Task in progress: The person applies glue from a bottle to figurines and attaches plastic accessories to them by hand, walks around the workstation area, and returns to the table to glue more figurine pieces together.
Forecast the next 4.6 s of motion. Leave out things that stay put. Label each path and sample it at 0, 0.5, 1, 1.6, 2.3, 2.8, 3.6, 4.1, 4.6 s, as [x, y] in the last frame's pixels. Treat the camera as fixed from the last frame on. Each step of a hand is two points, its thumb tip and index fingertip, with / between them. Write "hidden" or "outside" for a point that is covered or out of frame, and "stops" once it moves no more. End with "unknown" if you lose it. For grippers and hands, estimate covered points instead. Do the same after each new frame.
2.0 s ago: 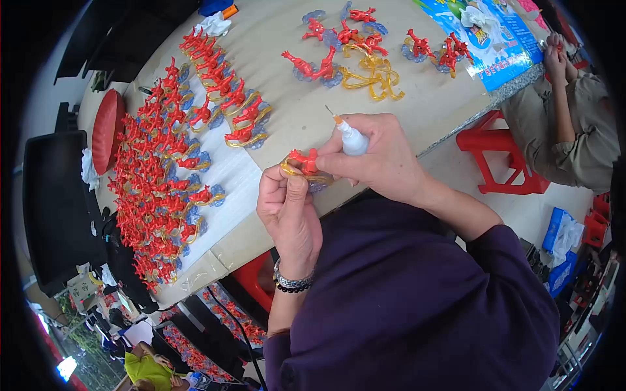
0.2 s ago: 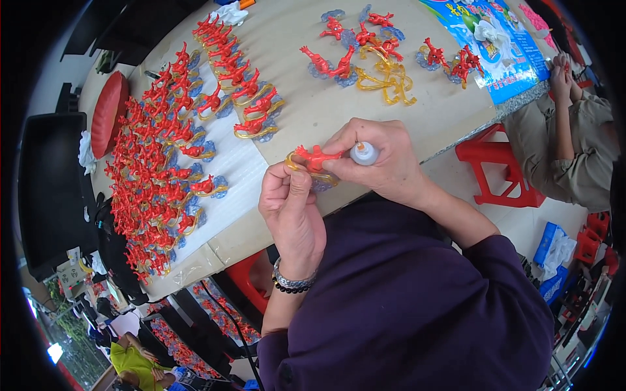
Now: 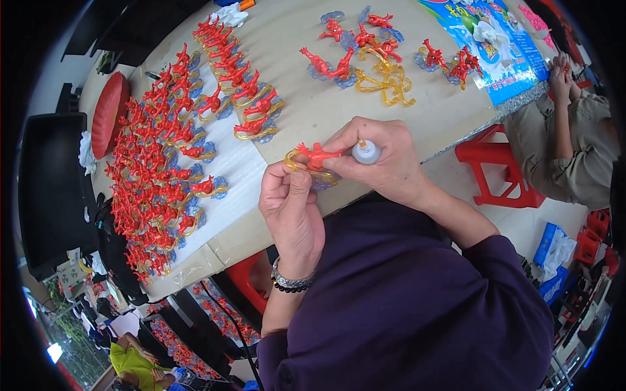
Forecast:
white glue bottle with orange needle tip: [366, 152] [369, 151] [368, 154] [372, 161] [372, 159] [368, 163] [369, 166] [368, 170] [376, 168]
red figurine with blue base and gold ribbon: [315, 159] [316, 161] [316, 166] [318, 170] [319, 167] [315, 168] [322, 169] [319, 167] [327, 170]
left hand: [299, 170]/[297, 163] [303, 180]/[298, 165] [302, 182]/[292, 171] [302, 185]/[296, 176] [306, 183]/[300, 176] [303, 181]/[296, 178] [317, 185]/[302, 168] [315, 181]/[307, 168] [317, 182]/[305, 156]
right hand: [331, 161]/[334, 150] [328, 161]/[332, 150] [327, 167]/[330, 154] [333, 172]/[335, 161] [334, 168]/[336, 157] [329, 176]/[332, 159] [328, 179]/[340, 156] [324, 177]/[336, 155] [331, 173]/[337, 136]

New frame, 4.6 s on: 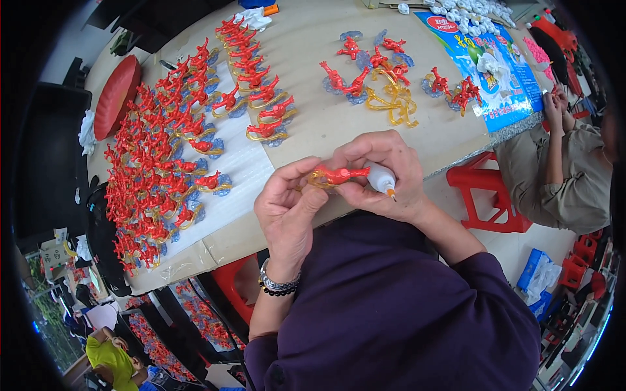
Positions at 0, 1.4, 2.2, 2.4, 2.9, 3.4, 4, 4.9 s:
white glue bottle with orange needle tip: [381, 179] [399, 227] [394, 183] [392, 185] [386, 183] [380, 182] [374, 193] [373, 210]
red figurine with blue base and gold ribbon: [335, 177] [345, 198] [341, 183] [340, 183] [336, 180] [328, 177] [321, 162] [329, 165]
left hand: [325, 187]/[316, 161] [327, 194]/[326, 190] [340, 193]/[321, 172] [341, 194]/[319, 173] [340, 196]/[326, 160] [329, 190]/[323, 162] [306, 174]/[326, 170] [313, 169]/[327, 165]
right hand: [338, 181]/[350, 145] [358, 207]/[355, 205] [346, 188]/[348, 171] [345, 188]/[346, 171] [339, 192]/[338, 168] [336, 196]/[329, 164] [332, 199]/[325, 169] [340, 194]/[335, 184]

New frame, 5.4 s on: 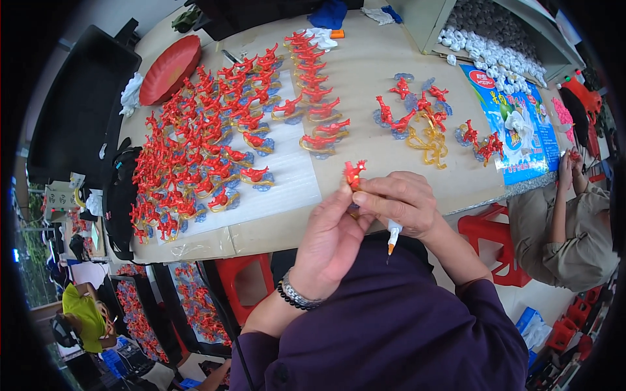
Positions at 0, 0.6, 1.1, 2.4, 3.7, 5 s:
white glue bottle with orange needle tip: [395, 227] [385, 190] [367, 174] [384, 154] [359, 176] [425, 116]
red figurine with blue base and gold ribbon: [353, 181] [313, 162] [326, 172] [339, 160] [329, 166] [315, 164]
left hand: [342, 186]/[356, 181] [314, 173]/[306, 166] [324, 182]/[317, 174] [332, 173]/[322, 176] [323, 197]/[299, 171] [372, 189]/[367, 169]
right hand: [367, 211]/[358, 196] [357, 182]/[354, 160] [339, 172]/[337, 163] [354, 156]/[352, 147] [343, 167]/[339, 157] [412, 125]/[411, 115]

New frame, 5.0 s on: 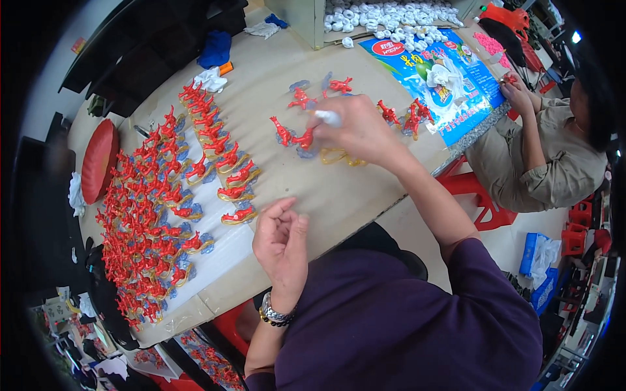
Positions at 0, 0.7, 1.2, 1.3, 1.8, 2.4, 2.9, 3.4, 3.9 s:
white glue bottle with orange needle tip: [330, 117] [358, 166] [350, 204] [347, 205] [340, 209] [338, 209] [342, 213] [328, 221] [324, 224]
red figurine with blue base: [305, 141] [293, 212] [280, 233] [281, 234] [283, 235] [285, 236] [283, 229] stops
left hand: [301, 216]/[289, 198] [294, 226]/[295, 207] [285, 240]/[280, 222] [286, 241]/[280, 224] [291, 244]/[278, 230] [298, 245]/[283, 230] [289, 247]/[285, 224] [287, 248]/[287, 226] [289, 247]/[291, 225]
right hand: [320, 133]/[315, 123] [351, 187]/[335, 148] [367, 202]/[355, 188] [364, 202]/[355, 191] [352, 208]/[347, 195] [352, 209]/[343, 197] [356, 210]/[350, 200] [347, 217]/[339, 210] [344, 221]/[334, 218]

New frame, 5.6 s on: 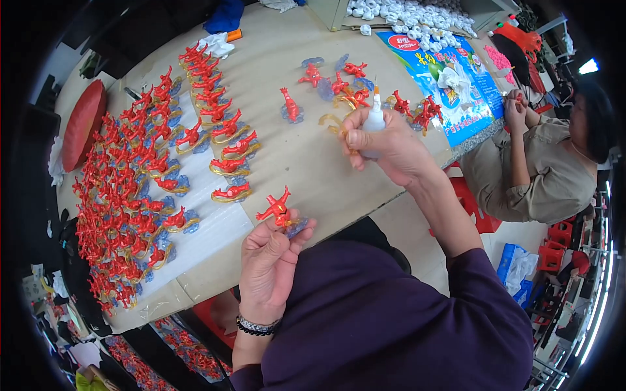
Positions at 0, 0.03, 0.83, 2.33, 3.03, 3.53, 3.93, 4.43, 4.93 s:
white glue bottle with orange needle tip: [374, 125] [372, 126] [346, 191] [350, 232] [349, 233] [345, 242] [346, 245] [344, 239] [345, 235]
red figurine with blue base: [280, 211] [279, 211] [281, 209] [287, 203] [291, 213] [293, 215] [297, 216] [292, 221] [291, 219]
translucent gold plastic ribbon: [336, 130] [333, 131] [290, 217] [274, 218] [278, 230] [280, 231] [283, 233] [279, 238] [276, 235]
left hand: [277, 237]/[287, 216] [276, 237]/[287, 215] [289, 239]/[280, 207] [275, 227]/[280, 200] [286, 236]/[284, 207] [290, 239]/[287, 208] [293, 240]/[289, 211] stops
right hand: [344, 139]/[346, 133] [342, 141]/[344, 136] [312, 204]/[318, 201] [304, 233]/[306, 212] [306, 234]/[308, 217] [304, 225]/[310, 217] [306, 227]/[314, 218] [303, 232]/[310, 222] [302, 233]/[312, 222]

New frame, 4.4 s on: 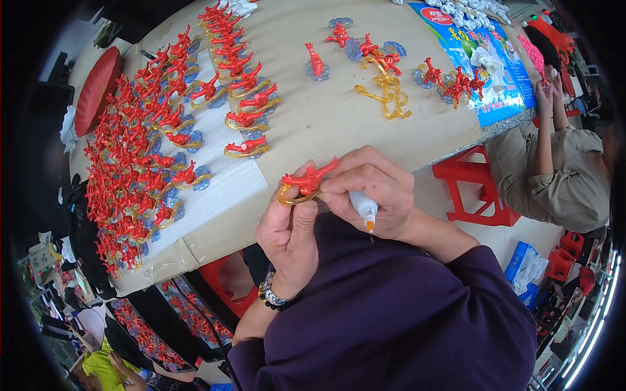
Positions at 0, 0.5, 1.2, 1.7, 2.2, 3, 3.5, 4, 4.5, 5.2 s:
white glue bottle with orange needle tip: [364, 205] [366, 202] [392, 149] [379, 168] [371, 166] [432, 124] [403, 139] [368, 166] [381, 168] [396, 191]
red figurine with blue base: [309, 181] [308, 179] [322, 167] [327, 164] [328, 162] [327, 163] [312, 163] [327, 168] [339, 174] [349, 191]
translucent gold plastic ribbon: [293, 198] [291, 195] [321, 183] [330, 181] [332, 179] [330, 179] [291, 173] [306, 174] [321, 182] [329, 194]
left hand: [311, 204]/[300, 171] [312, 204]/[302, 171] [308, 179]/[313, 155] [311, 180]/[315, 156] [311, 182]/[316, 156] [311, 178]/[315, 156] [301, 176]/[308, 159] [319, 184]/[316, 158] [323, 188]/[311, 166] [320, 192]/[320, 184]
right hand: [320, 194]/[329, 183] [318, 195]/[331, 183] [404, 153]/[399, 126] [404, 175]/[397, 162] [403, 185]/[393, 164] [422, 134]/[428, 93] [363, 163]/[362, 133] [328, 192]/[323, 155] [339, 193]/[336, 164] [348, 202]/[349, 183]

